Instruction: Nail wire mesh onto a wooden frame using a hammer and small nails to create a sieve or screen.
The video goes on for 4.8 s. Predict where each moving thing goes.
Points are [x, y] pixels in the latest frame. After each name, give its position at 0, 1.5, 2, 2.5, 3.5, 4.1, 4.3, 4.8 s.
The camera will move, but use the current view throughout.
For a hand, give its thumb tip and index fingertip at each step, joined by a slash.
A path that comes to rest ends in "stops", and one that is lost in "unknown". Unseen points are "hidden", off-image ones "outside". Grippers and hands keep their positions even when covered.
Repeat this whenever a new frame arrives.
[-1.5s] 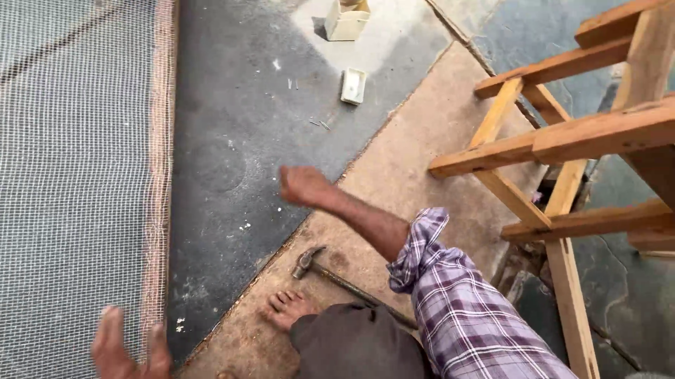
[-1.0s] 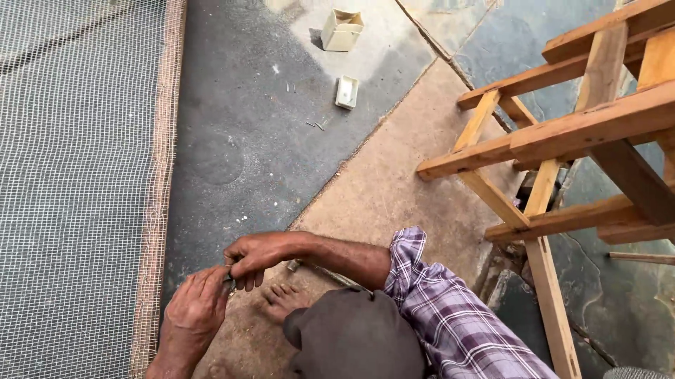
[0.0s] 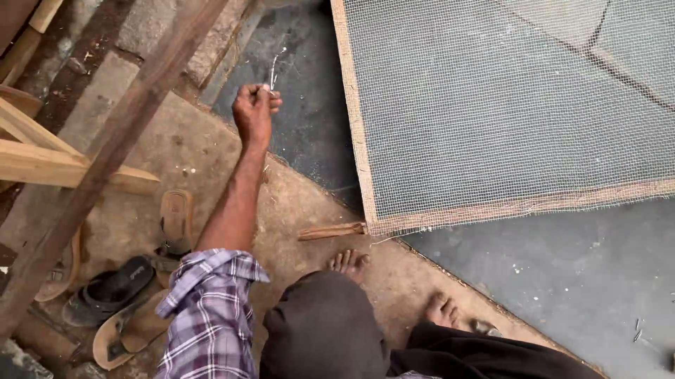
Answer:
claw hammer with metal handle: [489, 332] [367, 52] [369, 46] [368, 38] [377, 43] [348, 45] [348, 39] [338, 54]
small nail: [266, 88] hidden hidden hidden hidden [310, 2] [311, 2] hidden
left hand: [265, 88]/[266, 86] [314, 1]/outside outside [316, 9]/[311, 8] [320, 45]/[293, 19] [316, 8]/[313, 5] [314, 6]/[312, 3] [319, 73]/[305, 53]
right hand: [512, 356]/[519, 352] [361, 58]/[365, 26] [371, 55]/[374, 25] [364, 52]/[367, 17] [372, 62]/[374, 10] [355, 71]/[350, 29] [353, 66]/[348, 27] [336, 65]/[335, 31]

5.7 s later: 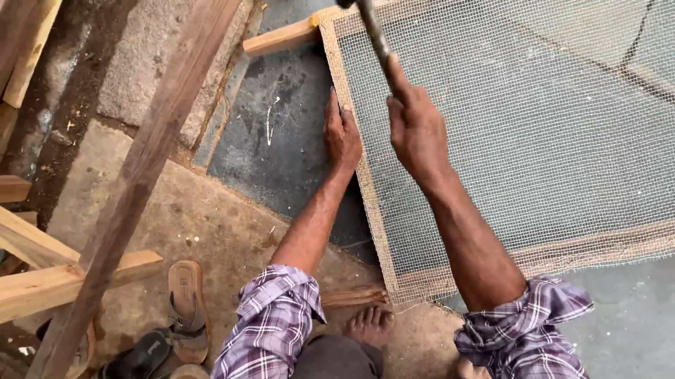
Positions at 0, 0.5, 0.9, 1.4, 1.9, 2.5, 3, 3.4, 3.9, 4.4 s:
claw hammer with metal handle: [390, 72] [370, 90] [370, 92] [356, 90] [545, 328] [526, 362] [525, 320] stops
wooden frame covered with wire mesh: [517, 132] [517, 132] [517, 132] [517, 132] [517, 132] [517, 132] [517, 132] [517, 132] [486, 202] [480, 207]
left hand: [346, 107]/[332, 88] [351, 109]/[336, 91] [350, 106]/[336, 90] [341, 108]/[326, 91] [349, 128]/[345, 113] [401, 304]/[402, 266] [398, 283]/[399, 269] [398, 285]/[397, 272] [397, 281]/[398, 275] [398, 277]/[397, 269]
right hand: [393, 95]/[399, 52] [379, 105]/[371, 71] [385, 113]/[373, 74] [366, 130]/[354, 93] [550, 350]/[558, 349] [525, 378]/[537, 375] [433, 277]/[423, 257] [424, 275]/[411, 267] [421, 277]/[410, 265] [414, 273]/[411, 266]

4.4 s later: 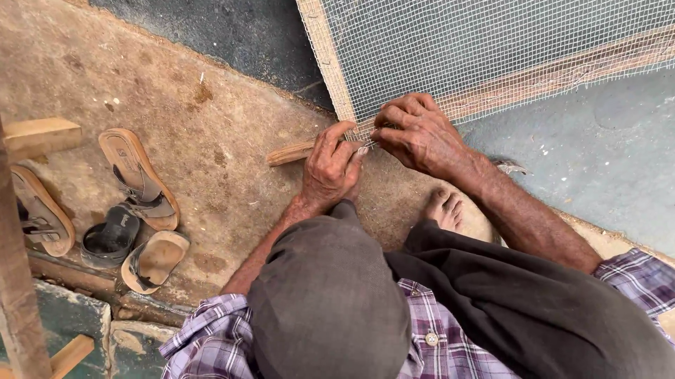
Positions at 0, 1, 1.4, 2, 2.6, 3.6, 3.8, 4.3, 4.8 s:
wooden frame covered with wire mesh: [469, 44] [461, 72] [480, 82] [485, 79] [478, 75] [471, 67] [464, 64] [441, 65] [448, 69]
left hand: [361, 153]/[358, 144] [358, 141]/[346, 137] [364, 140]/[342, 109] [371, 166]/[366, 145] [365, 137]/[326, 96] [401, 143]/[390, 90] [400, 136]/[375, 82] [395, 127]/[351, 73] [389, 122]/[351, 72]
right hand: [378, 149]/[374, 140] [375, 140]/[387, 71] [378, 141]/[406, 55] [382, 156]/[374, 115] [377, 137]/[402, 61] [408, 144]/[405, 109] [408, 145]/[409, 108] [405, 128]/[439, 50] [427, 122]/[455, 51]

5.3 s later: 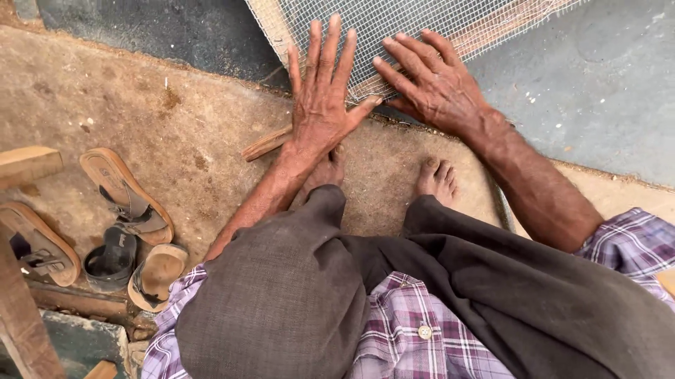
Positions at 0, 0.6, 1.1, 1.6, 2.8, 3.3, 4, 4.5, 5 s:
wooden frame covered with wire mesh: [390, 23] [396, 16] outside [387, 8] [458, 48] [470, 25] stops
left hand: [382, 102]/[350, 39] [377, 93]/[337, 31] [382, 98]/[337, 25] [376, 85]/[321, 23] [366, 42]/[359, 48] [409, 43]/[402, 39] [347, 110]/[342, 105] [374, 141]/[352, 111] [404, 149]/[403, 136]
right hand: [388, 106]/[376, 61] [388, 100]/[409, 15] [388, 88]/outside [416, 70]/[432, 6] [417, 113]/[410, 86] [487, 83]/[490, 53] unknown

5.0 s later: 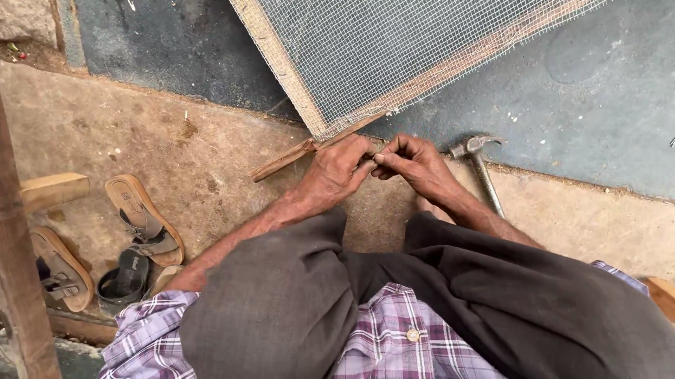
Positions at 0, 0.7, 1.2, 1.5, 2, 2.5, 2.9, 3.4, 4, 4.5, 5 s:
claw hammer with metal handle: [489, 192] [484, 196] [480, 197] [433, 172] [431, 157] [447, 166] [433, 156] [421, 169] [434, 168] [430, 189] [454, 183]
small nail: [372, 157] [361, 112] [360, 120] [358, 118] hidden hidden hidden hidden hidden hidden hidden
left hand: [373, 165]/[371, 155] [361, 113]/[361, 107] [359, 123]/[358, 116] [361, 122]/[356, 115] [351, 120]/[354, 104] [336, 117]/[348, 91] [332, 119]/[347, 94] [330, 118]/[347, 96] [329, 112]/[343, 95] [328, 113]/[343, 96] [283, 129]/[290, 115]
right hand: [383, 157]/[382, 160] [473, 202]/[490, 186] [472, 208]/[482, 182] [431, 187]/[428, 148] [434, 176]/[425, 140] [433, 179]/[425, 144] [432, 171]/[428, 132] [425, 182]/[419, 154] [434, 183]/[425, 158] [430, 185]/[408, 164] [442, 187]/[450, 152]

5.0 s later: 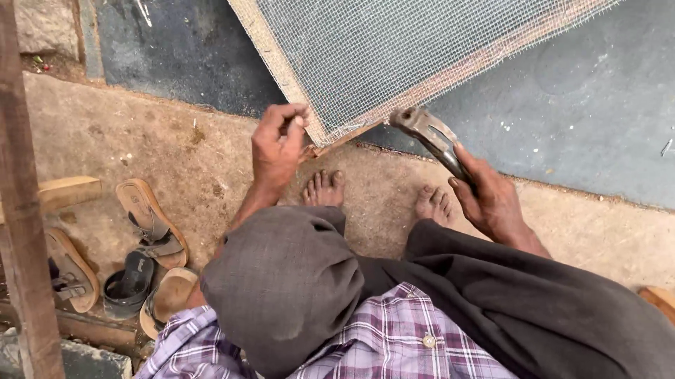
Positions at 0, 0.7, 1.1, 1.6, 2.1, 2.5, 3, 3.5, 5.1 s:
claw hammer with metal handle: [464, 174] [469, 190] [478, 185] [451, 200] [452, 205] [452, 204] [443, 196] [442, 198] [434, 160]
wooden frame covered with wire mesh: [401, 44] [401, 44] [401, 44] [401, 44] [404, 56] [412, 58] [418, 61] [411, 60] [416, 16]
left hand: [299, 118]/[306, 105] [330, 149]/[330, 146] [322, 132]/[318, 131] [321, 161]/[310, 124] [346, 151]/[289, 100] [345, 148]/[303, 104] [332, 136]/[301, 105] [333, 153]/[302, 113] [305, 168]/[295, 152]
right hand: [451, 181]/[460, 145] [465, 200]/[469, 177] [473, 193]/[477, 172] [434, 220]/[412, 198] [440, 216]/[420, 192] [437, 212]/[426, 188] [434, 202]/[423, 176] [440, 206]/[434, 180] [630, 109]/[633, 105]

